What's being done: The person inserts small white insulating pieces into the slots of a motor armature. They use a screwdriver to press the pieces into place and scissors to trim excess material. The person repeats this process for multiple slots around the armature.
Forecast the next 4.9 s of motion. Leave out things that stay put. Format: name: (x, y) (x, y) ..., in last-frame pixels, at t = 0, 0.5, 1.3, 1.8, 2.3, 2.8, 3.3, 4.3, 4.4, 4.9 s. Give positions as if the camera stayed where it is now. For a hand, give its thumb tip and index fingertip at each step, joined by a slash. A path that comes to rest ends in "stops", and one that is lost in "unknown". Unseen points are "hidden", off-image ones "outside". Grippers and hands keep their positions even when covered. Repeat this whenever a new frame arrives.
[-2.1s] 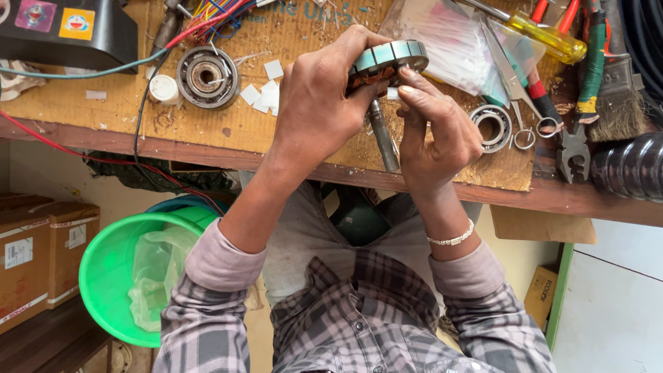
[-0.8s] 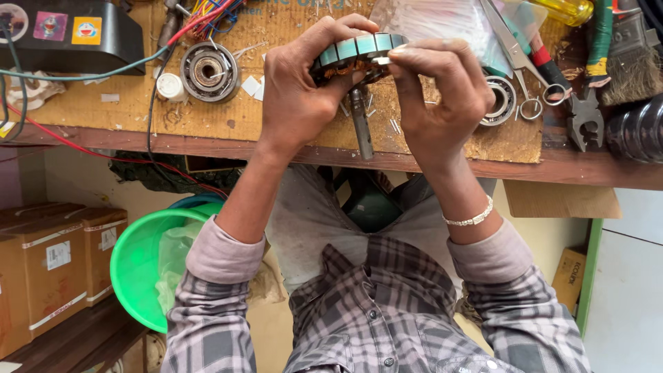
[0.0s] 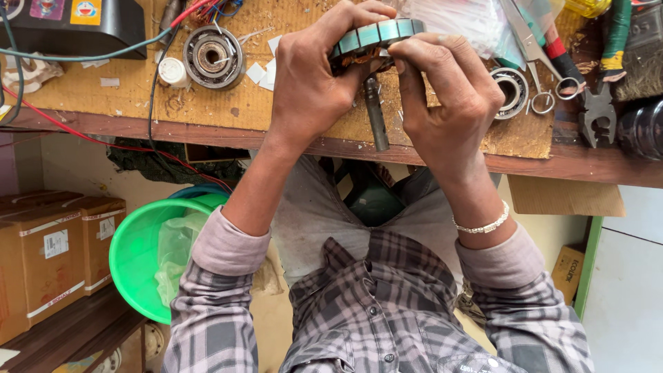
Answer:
motor armature with copper coils and shaft: (375, 44) (377, 47) (374, 49) (387, 48) (395, 42) (397, 39) (394, 43) (387, 53) stops
small white insulating piece: (384, 53) (393, 57) (403, 53) (414, 64) (410, 54) (411, 51) (404, 54) (390, 64) stops
left hand: (379, 56)/(381, 24) (382, 57)/(378, 30) (387, 61)/(372, 45) (385, 66)/(389, 34) (392, 61)/(396, 33) (392, 52)/(403, 24) (392, 63)/(406, 22) (380, 72)/(384, 36) (379, 71)/(381, 37) (382, 70)/(376, 39)
right hand: (403, 53)/(401, 44) (415, 51)/(410, 49) (418, 46)/(419, 40) (426, 51)/(439, 49) (420, 47)/(428, 40) (430, 51)/(429, 43) (430, 61)/(422, 52) (419, 64)/(406, 67) (421, 64)/(402, 66) (427, 66)/(400, 64)

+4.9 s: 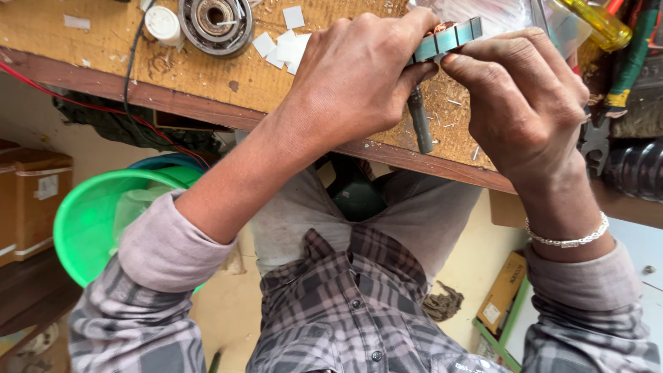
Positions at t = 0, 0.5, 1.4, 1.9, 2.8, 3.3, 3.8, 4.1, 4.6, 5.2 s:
motor armature with copper coils and shaft: (440, 44) (442, 43) (450, 48) (446, 45) (421, 103) (391, 113) (417, 84) (409, 87) (425, 81) (414, 80)
small white insulating piece: (439, 59) (440, 59) hidden hidden (417, 115) (421, 106) (427, 97) (411, 104) hidden hidden
left hand: (427, 62)/(428, 25) (425, 60)/(428, 30) (426, 69)/(417, 44) (427, 67)/(421, 42) (387, 114)/(408, 87) (365, 98)/(363, 95) (402, 109)/(400, 54) (406, 107)/(396, 63) (431, 106)/(411, 56) (424, 111)/(415, 77)
right hand: (483, 67)/(459, 61) (471, 72)/(449, 67) (451, 61)/(444, 59) (461, 64)/(446, 55) unknown

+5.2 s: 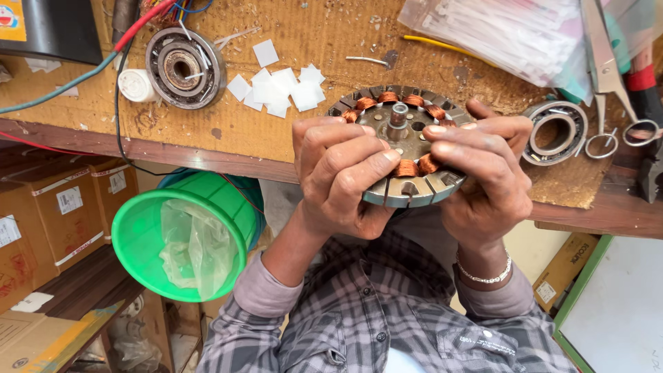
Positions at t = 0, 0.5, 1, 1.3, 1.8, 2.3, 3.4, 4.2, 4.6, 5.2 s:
motor armature with copper coils and shaft: (398, 145) (397, 142) (398, 139) (394, 145) (409, 153) (403, 170) (412, 176) (413, 173) (412, 186) (394, 143)
green-handled screwdriver: hidden hidden hidden hidden hidden hidden outside outside outside (632, 224)
left hand: (410, 180)/(391, 157) (408, 181)/(387, 157) (408, 180)/(383, 153) (398, 171)/(374, 153) (405, 176)/(372, 148) (402, 184)/(372, 165) (417, 190)/(413, 177) (413, 176)/(415, 172) (394, 182)/(401, 194) (387, 169)/(340, 112)
right hand: (418, 160)/(439, 148) (410, 162)/(434, 153) (413, 151)/(432, 148) (412, 186)/(434, 157) unknown

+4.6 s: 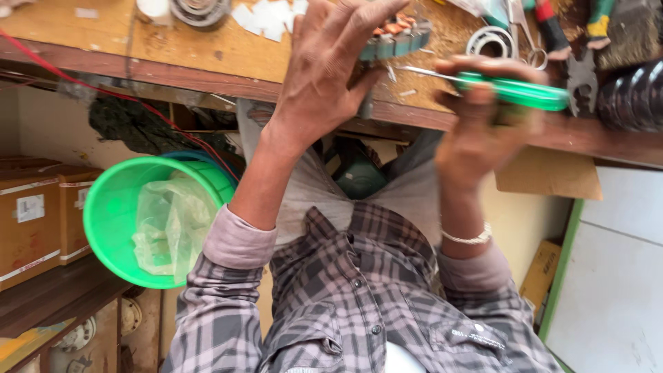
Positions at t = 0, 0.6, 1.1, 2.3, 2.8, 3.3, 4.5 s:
motor armature with copper coils and shaft: (392, 39) (375, 38) (376, 31) (400, 48) (400, 65) (389, 88) (355, 46)
green-handled screwdriver: (492, 88) (534, 19) outside outside outside outside hidden
left hand: (377, 66)/(385, 12) (370, 73)/(334, 8) (353, 49)/outside (375, 72)/(395, 23) (377, 89)/(394, 21) (359, 106)/(375, 66) (334, 67)/outside
right hand: (479, 79)/(488, 64) (551, 30)/(564, 31) (437, 56)/(431, 54) (441, 89)/(449, 70) unknown

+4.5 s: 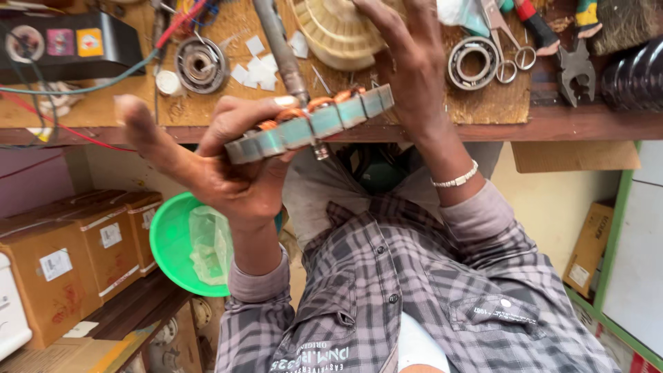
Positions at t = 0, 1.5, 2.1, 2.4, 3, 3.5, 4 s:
motor armature with copper coils and shaft: (309, 122) (394, 130) (374, 126) (372, 126) (372, 120) (373, 117) (359, 124)
cream plastic spool: (347, 26) hidden (321, 69) stops
left hand: (298, 136)/(150, 119) (363, 142)/(385, 129) (358, 141)/(363, 117) (362, 138)/(364, 114) (369, 130)/(368, 100) (364, 124)/(368, 104) (357, 144)/(347, 105)
right hand: (378, 41)/(376, 5) (404, 144)/(428, 142) (388, 132)/(404, 123) (386, 137)/(402, 135) (398, 129)/(392, 124) (391, 110)/(396, 126) (390, 119)/(389, 129)

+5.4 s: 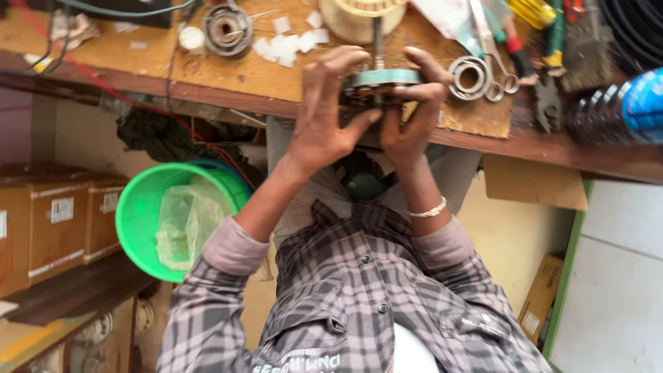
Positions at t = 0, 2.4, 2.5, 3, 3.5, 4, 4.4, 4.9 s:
motor armature with copper coils and shaft: (381, 83) (380, 109) (382, 111) (380, 114) (378, 110) (383, 95) (399, 87) (391, 94)
cream plastic spool: (362, 16) (362, 16) (362, 16) outside outside (374, 18) (378, 37) (378, 37)
left hand: (376, 116)/(360, 56) (354, 27)/outside (356, 17)/outside outside (304, 3)/outside (329, 38)/(330, 17) (269, 104)/(248, 77) (297, 140)/(277, 107)
right hand: (395, 91)/(400, 88) (400, 114)/(409, 110) (400, 115)/(412, 111) (400, 120)/(409, 117) (400, 116)/(410, 112) (407, 114)/(406, 99) (416, 109)/(416, 74) (537, 147)/(537, 134)

